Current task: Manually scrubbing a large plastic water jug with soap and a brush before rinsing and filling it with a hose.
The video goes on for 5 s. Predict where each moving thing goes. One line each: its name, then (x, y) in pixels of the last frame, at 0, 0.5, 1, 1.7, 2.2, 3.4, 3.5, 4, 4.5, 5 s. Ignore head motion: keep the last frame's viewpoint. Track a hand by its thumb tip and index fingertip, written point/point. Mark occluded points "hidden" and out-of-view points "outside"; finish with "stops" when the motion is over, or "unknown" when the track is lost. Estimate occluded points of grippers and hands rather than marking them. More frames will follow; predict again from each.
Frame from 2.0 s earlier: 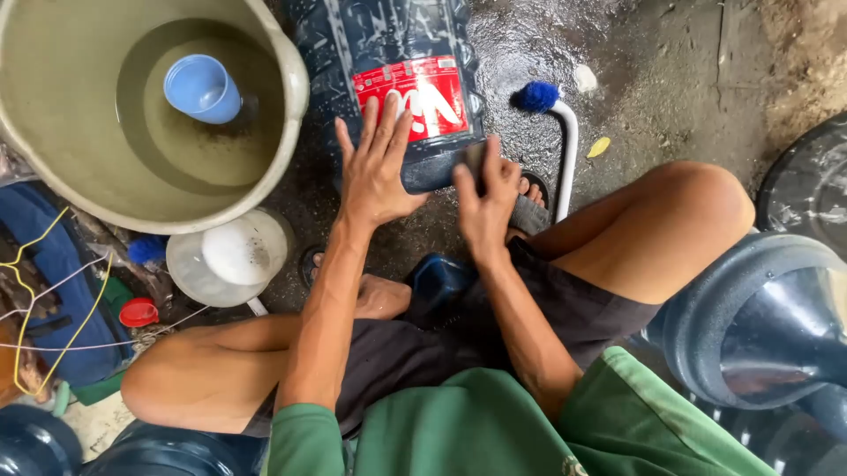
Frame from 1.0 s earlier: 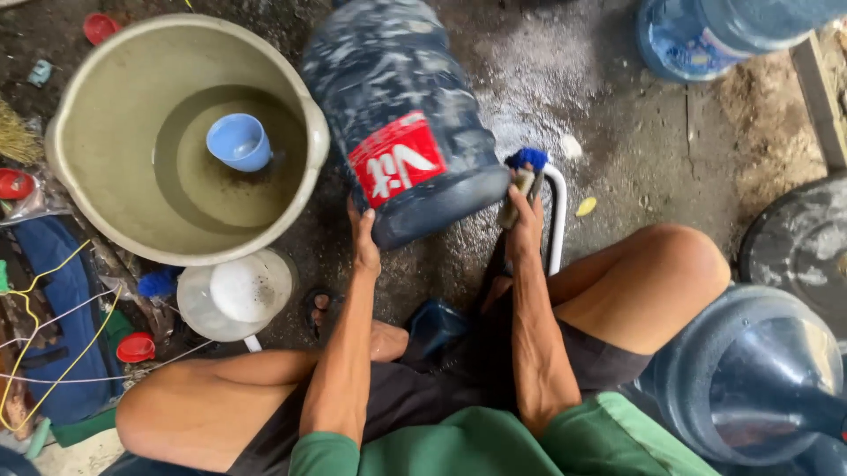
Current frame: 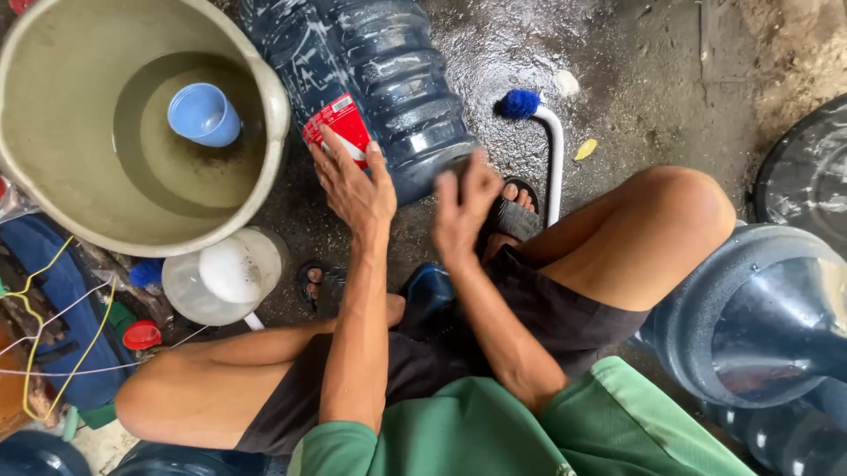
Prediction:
large blue water jug with red label: (364, 79) (368, 88) (367, 87) (358, 83) (349, 91) (357, 95) (357, 88) (349, 87) (360, 82) (356, 88)
small dark hand scrub brush: (459, 172) (432, 194) (458, 188) (480, 159) (458, 156) (400, 197) (423, 182) (467, 156) (486, 159) (420, 169)
left hand: (374, 146)/(322, 128) (364, 145)/(316, 126) (360, 146)/(315, 130) (356, 148)/(310, 132) (370, 152)/(319, 139) (367, 155)/(322, 141) (361, 154)/(320, 141) stops
right hand: (444, 175)/(475, 146) (411, 208)/(450, 174) (469, 178)/(500, 171) (469, 160)/(493, 144) (444, 163)/(470, 137) (384, 209)/(398, 164) (406, 192)/(419, 146) (451, 166)/(474, 137) (476, 163)/(492, 145) (402, 186)/(415, 146)

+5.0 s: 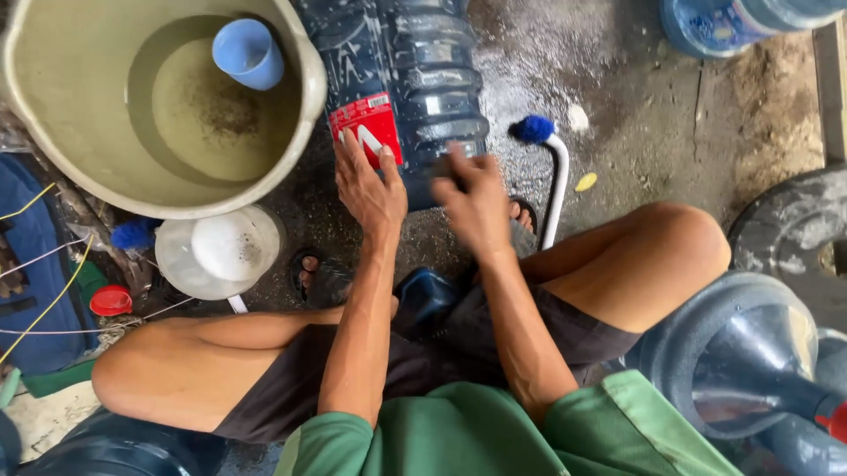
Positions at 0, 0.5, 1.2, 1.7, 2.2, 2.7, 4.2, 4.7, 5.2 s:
small dark hand scrub brush: (449, 169) (424, 168) (508, 163) (501, 172) (483, 190) (524, 162) (490, 173) (486, 179) (469, 201)
left hand: (385, 148)/(346, 129) (378, 146)/(345, 128) (381, 147)/(346, 130) (373, 144)/(339, 126) (366, 140)/(330, 124) (361, 168)/(350, 154) (399, 151)/(343, 135) stops
right hand: (430, 183)/(445, 146) (417, 186)/(420, 143) (498, 172)/(515, 151) (488, 174)/(511, 160) (504, 174)/(494, 177) (506, 161)/(535, 134) (470, 170)/(495, 142) (471, 185)/(502, 161) (450, 207)/(491, 181)

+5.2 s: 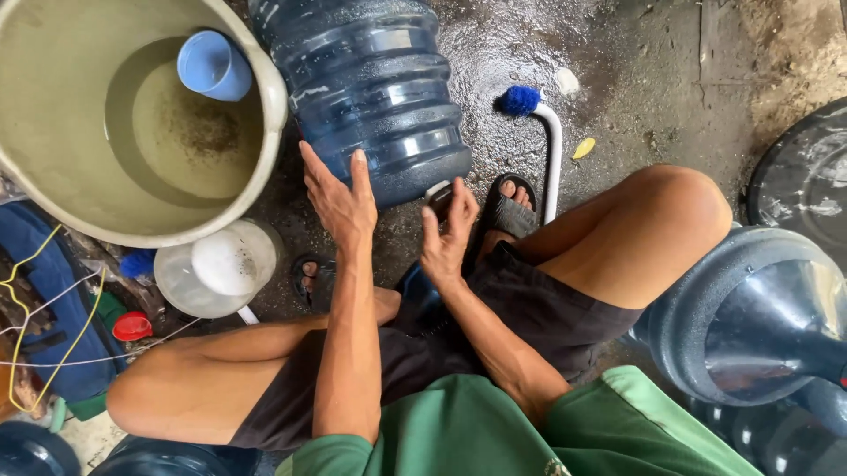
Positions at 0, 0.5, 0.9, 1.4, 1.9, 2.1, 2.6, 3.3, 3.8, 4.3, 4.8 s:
large blue water jug with red label: (364, 82) (368, 84) (361, 77) (357, 99) (350, 98) (351, 97) (350, 100) (356, 90) (356, 84) (348, 79) (345, 85)
small dark hand scrub brush: (441, 200) (441, 202) (434, 200) (433, 211) (460, 196) (441, 202) (444, 194) (477, 142) (472, 121) (455, 118) (435, 139)
left hand: (361, 156)/(304, 145) (367, 155)/(309, 145) (363, 154)/(307, 146) (361, 164)/(303, 156) (366, 165)/(307, 159) (360, 161)/(303, 156) (359, 164)/(301, 156) (361, 168)/(305, 157) (363, 167)/(311, 155) (362, 164)/(308, 155) (345, 173)/(306, 160)
right hand: (423, 208)/(460, 177) (418, 209)/(453, 186) (416, 207)/(449, 183) (421, 211)/(455, 185) (463, 189)/(497, 173) (433, 203)/(469, 176) (431, 199)/(469, 166) (471, 146)/(486, 131) (458, 128)/(473, 112) (441, 127)/(458, 104) (424, 126)/(439, 92)

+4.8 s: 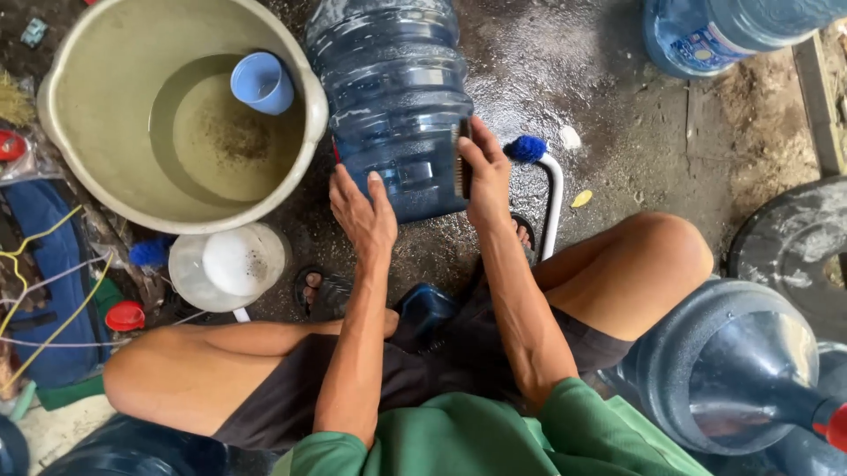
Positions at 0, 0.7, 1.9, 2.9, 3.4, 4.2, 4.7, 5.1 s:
large blue water jug with red label: (393, 99) (391, 92) (400, 105) (416, 98) (421, 105) (427, 98) (419, 103) (433, 108)
small dark hand scrub brush: (463, 159) (440, 143) (352, 181) (401, 174) (354, 146) (359, 144) (424, 191) (390, 102)
left hand: (378, 176)/(342, 159) (421, 162)/(437, 117) (384, 171)/(323, 164) (435, 177)/(384, 154) (388, 147)/(332, 132) (394, 145)/(339, 129) (457, 205)/(409, 169) (421, 106)/(371, 93)
right hand: (457, 145)/(473, 119) (451, 159)/(465, 126) (460, 172)/(467, 130) (393, 227)/(444, 152) (389, 221)/(439, 154) (389, 225)/(443, 152) (392, 231)/(449, 165) (392, 230)/(452, 163)

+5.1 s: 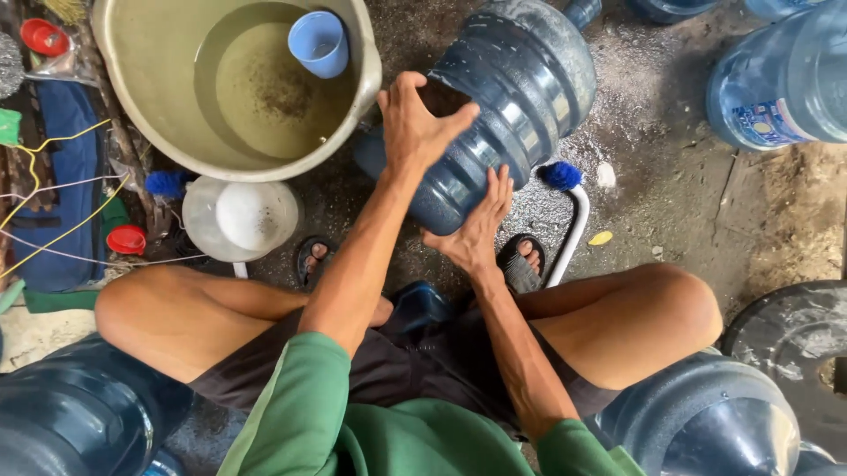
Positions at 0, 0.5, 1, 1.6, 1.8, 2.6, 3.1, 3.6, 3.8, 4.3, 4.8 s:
small dark hand scrub brush: (441, 98) (496, 160) (493, 149) (428, 77) (518, 141) (526, 125) (472, 72) (433, 95) (431, 91) (464, 78) (476, 144)
left hand: (472, 108)/(423, 84) (509, 183)/(489, 132) (511, 177)/(484, 125) (458, 79)/(408, 67) (528, 150)/(503, 99) (537, 144)/(519, 97) (503, 86)/(464, 60) (475, 103)/(430, 86) (470, 97)/(424, 82) (493, 80)/(452, 68) (504, 169)/(471, 126)
right hand: (414, 227)/(489, 172) (435, 221)/(493, 183) (429, 234)/(502, 182) (424, 239)/(497, 181) (429, 240)/(497, 182) (423, 241)/(498, 182) (432, 243)/(498, 181) (436, 243)/(501, 182) (438, 245)/(504, 184) (431, 243)/(495, 182) (432, 248)/(503, 184)

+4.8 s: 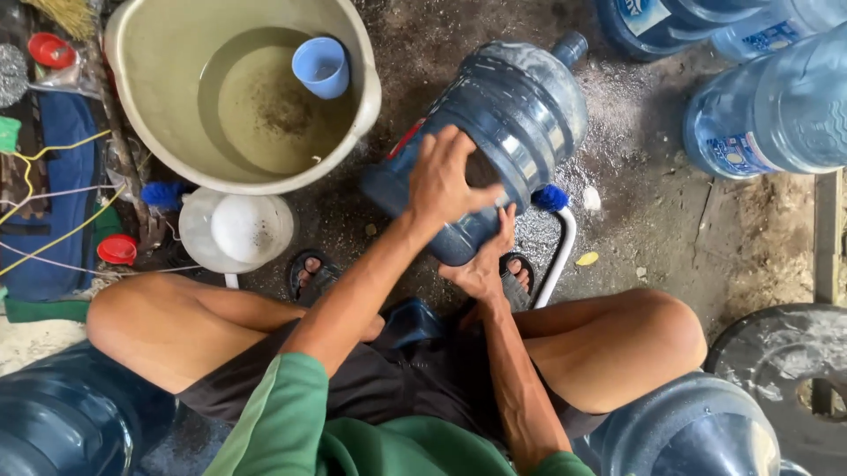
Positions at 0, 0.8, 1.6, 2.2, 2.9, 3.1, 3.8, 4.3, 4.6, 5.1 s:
large blue water jug with red label: (479, 148) (471, 167) (456, 156) (459, 146) (473, 161) (456, 161) (451, 158) (453, 158) (448, 156) (441, 152)
small dark hand scrub brush: (478, 168) (420, 205) (431, 192) (435, 234) (408, 193) (462, 136) (522, 135) (465, 81) (540, 159) (533, 160)
left hand: (504, 192)/(474, 151) (451, 227)/(408, 180) (459, 216)/(426, 164) (454, 259)/(430, 207) (443, 215)/(400, 161) (491, 160)/(452, 110) (538, 140)/(521, 103) (493, 91)/(445, 68) (540, 177)/(536, 133) (547, 180)/(536, 131)
right hand: (430, 266)/(501, 207) (505, 236)/(486, 231) (428, 234)/(498, 223) (451, 250)/(498, 222) (436, 215)/(517, 204) (421, 217)/(511, 205) (430, 205)/(496, 199) (409, 207)/(496, 198) (415, 210)/(495, 196) (414, 208)/(492, 191)

